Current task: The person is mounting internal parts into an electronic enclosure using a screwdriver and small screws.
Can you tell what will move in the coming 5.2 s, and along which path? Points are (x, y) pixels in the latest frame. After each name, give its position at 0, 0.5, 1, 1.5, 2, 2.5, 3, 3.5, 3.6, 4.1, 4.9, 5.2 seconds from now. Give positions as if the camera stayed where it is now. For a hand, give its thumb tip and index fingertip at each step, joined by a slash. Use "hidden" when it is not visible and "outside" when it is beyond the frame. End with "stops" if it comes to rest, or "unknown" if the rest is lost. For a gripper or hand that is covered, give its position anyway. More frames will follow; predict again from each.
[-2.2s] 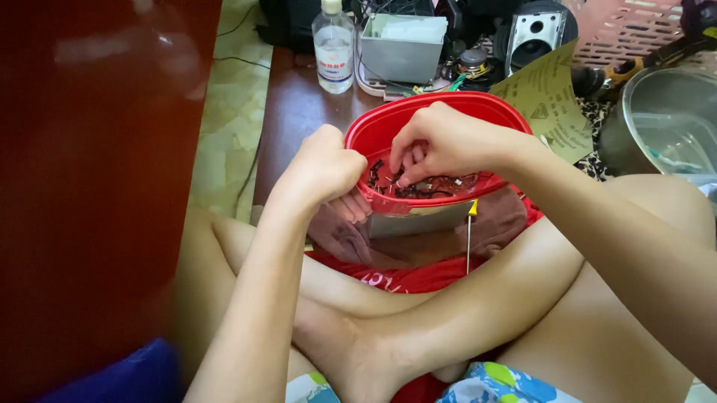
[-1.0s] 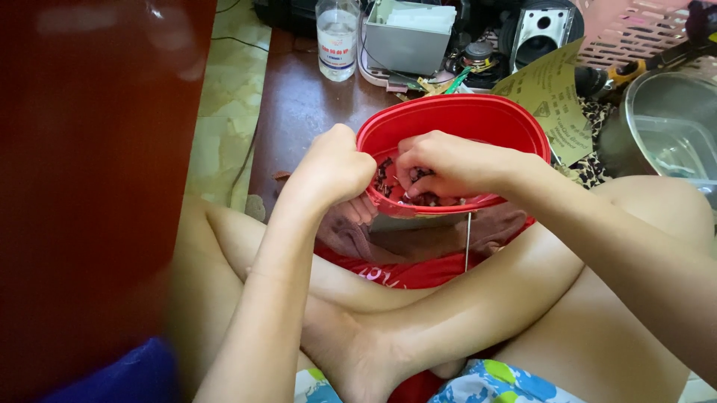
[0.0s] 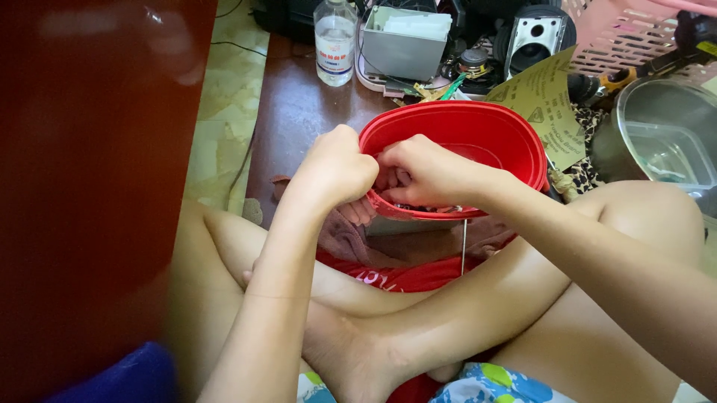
red oval plastic tub: (453, 160) (452, 160) (443, 163) (447, 164) (438, 151) (394, 104) (429, 136) (448, 191) (449, 192) (454, 197) (412, 224) (421, 224)
left hand: (348, 175)/(363, 180) (347, 173)/(362, 181) (352, 182)/(365, 185) (355, 184)/(370, 192) (362, 166)/(372, 167) (313, 135)/(315, 123) (333, 159)/(348, 170) (343, 186)/(354, 208) (343, 185)/(354, 202) (355, 185)/(351, 213) (316, 208)/(314, 232) (328, 208)/(324, 230)
right hand: (390, 197)/(382, 192) (384, 189)/(373, 189) (441, 174)/(432, 140) (445, 190)/(442, 143) (455, 154)/(448, 130) (503, 99)/(503, 78) (528, 102)/(526, 88) (454, 198)/(443, 198) (451, 196)/(442, 197) (429, 211)/(423, 205) (400, 266)/(393, 263) (402, 269)/(395, 264)

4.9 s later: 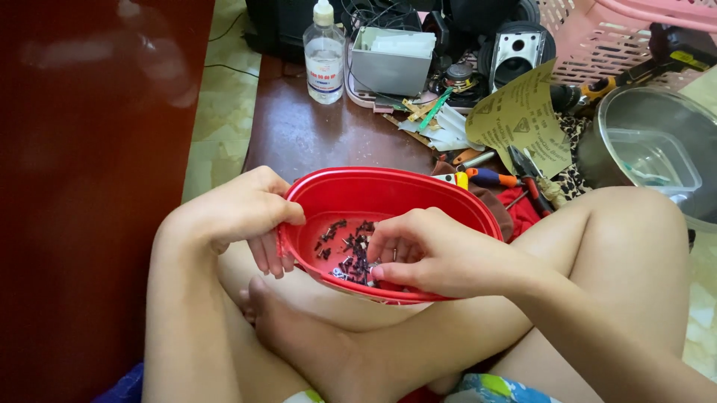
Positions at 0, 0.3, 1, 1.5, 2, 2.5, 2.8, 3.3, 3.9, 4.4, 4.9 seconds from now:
red oval plastic tub: (391, 234) (399, 233) (410, 234) (418, 242) (435, 244) (440, 249) (438, 247) (434, 244) stops
bunch of small screws: (394, 253) (396, 254) (398, 253) (404, 241) (378, 238) (376, 239) hidden hidden hidden hidden (413, 229)
left hand: (296, 222)/(295, 246) (308, 222)/(304, 243) (315, 223)/(311, 248) (319, 227)/(320, 248) (338, 225)/(336, 249) (342, 224)/(342, 247) (339, 225)/(341, 245) (334, 222)/(341, 242) (331, 220)/(340, 243) stops
right hand: (380, 275)/(373, 273) (382, 278)/(375, 274) (385, 275)/(378, 270) (397, 264)/(388, 260) (371, 262)/(362, 257) (370, 262)/(366, 263) (367, 254)/(371, 252) (380, 251)/(376, 249) (386, 248)/(387, 243) (386, 239)/(389, 240) (401, 210)/(400, 214)

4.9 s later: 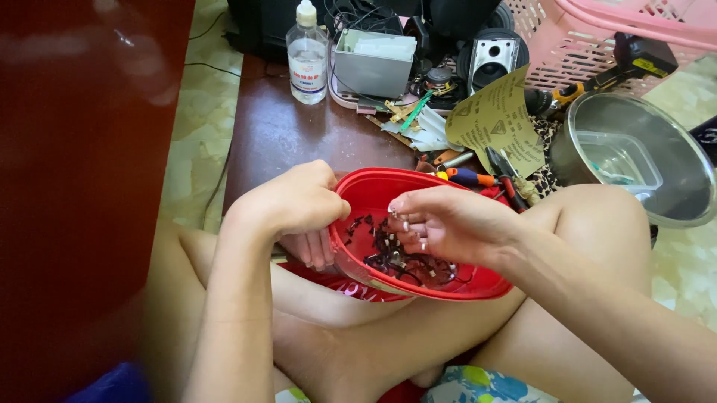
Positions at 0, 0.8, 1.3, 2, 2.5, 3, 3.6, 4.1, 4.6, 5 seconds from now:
bunch of small screws: (406, 225) hidden hidden hidden hidden hidden hidden hidden hidden (435, 231)
right hand: (394, 206)/(393, 211) (401, 233)/(398, 216) (419, 231)/(412, 224) (395, 265)/(399, 267) (385, 263)/(371, 258) (379, 284)/(369, 271) (384, 278)/(387, 272) (419, 219)/(407, 218) (432, 222)/(427, 215) (421, 213)/(408, 218)

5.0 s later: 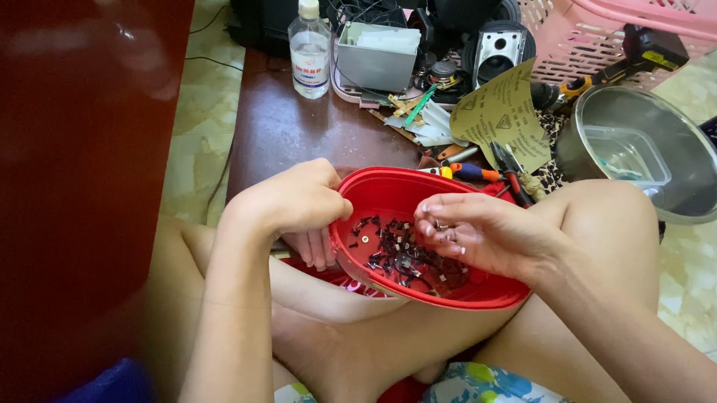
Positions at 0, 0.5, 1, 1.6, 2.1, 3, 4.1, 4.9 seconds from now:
left hand: (334, 214)/(337, 233) (335, 214)/(340, 233) (327, 214)/(343, 232) (331, 213)/(339, 234) (330, 213)/(340, 233) (318, 218)/(335, 229) (323, 215)/(336, 231) (323, 213)/(336, 231)
right hand: (426, 208)/(412, 214) (417, 277)/(408, 269) (405, 273)/(389, 282) (431, 243)/(412, 242) (448, 243)/(439, 249) (507, 217)/(473, 233) (446, 235)/(430, 243) (451, 236)/(430, 243)

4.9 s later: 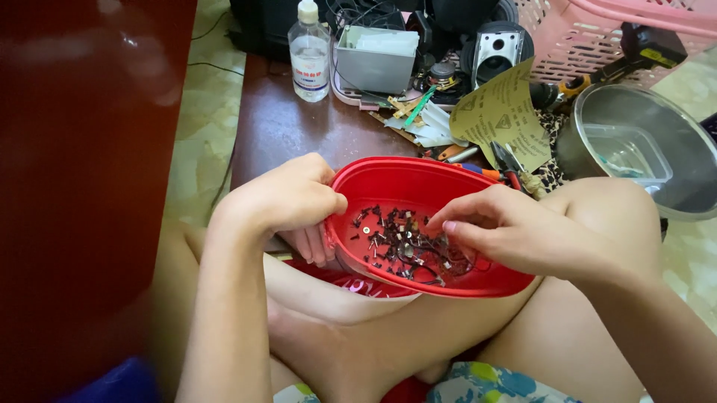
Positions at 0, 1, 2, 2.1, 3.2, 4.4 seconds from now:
left hand: (322, 210)/(336, 228) (322, 214)/(342, 222) (338, 211)/(345, 234) (340, 210)/(345, 234) (331, 209)/(341, 229) (341, 210)/(340, 233)
right hand: (451, 232)/(430, 240) (481, 270)/(430, 281) (426, 259)/(423, 257) (425, 260)/(422, 256) (415, 243)/(415, 244) (393, 269)/(390, 262)

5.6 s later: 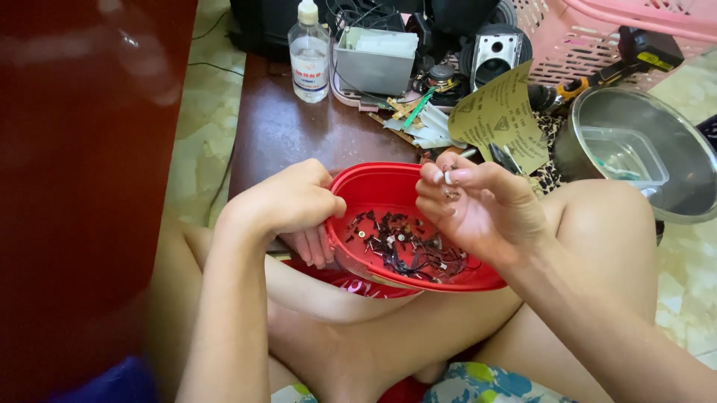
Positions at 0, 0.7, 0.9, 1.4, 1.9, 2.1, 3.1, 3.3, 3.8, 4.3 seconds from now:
red oval plastic tub: (418, 228) (346, 131) (310, 117) (301, 122) (310, 120) (315, 117) stops
bunch of small screws: (450, 194) (519, 134) (500, 180) (491, 185) (483, 186) (481, 185) (484, 190) (480, 190) (481, 190) hidden
left hand: (330, 214)/(334, 235) (274, 159)/(284, 170) (252, 158)/(266, 158) (261, 148)/(257, 155) (266, 139)/(260, 146) (271, 130)/(263, 144) (281, 203)/(274, 176) (306, 206)/(306, 208) (323, 213)/(307, 188) (326, 229)/(294, 183)
right hand: (456, 174)/(449, 164) (522, 88)/(512, 96) (501, 156)/(482, 157) (491, 160)/(480, 164) (481, 160)/(472, 164) (479, 158)/(471, 163) (475, 161)/(468, 168) (472, 163)/(465, 170) (468, 165)/(463, 171) (393, 142)/(389, 142)

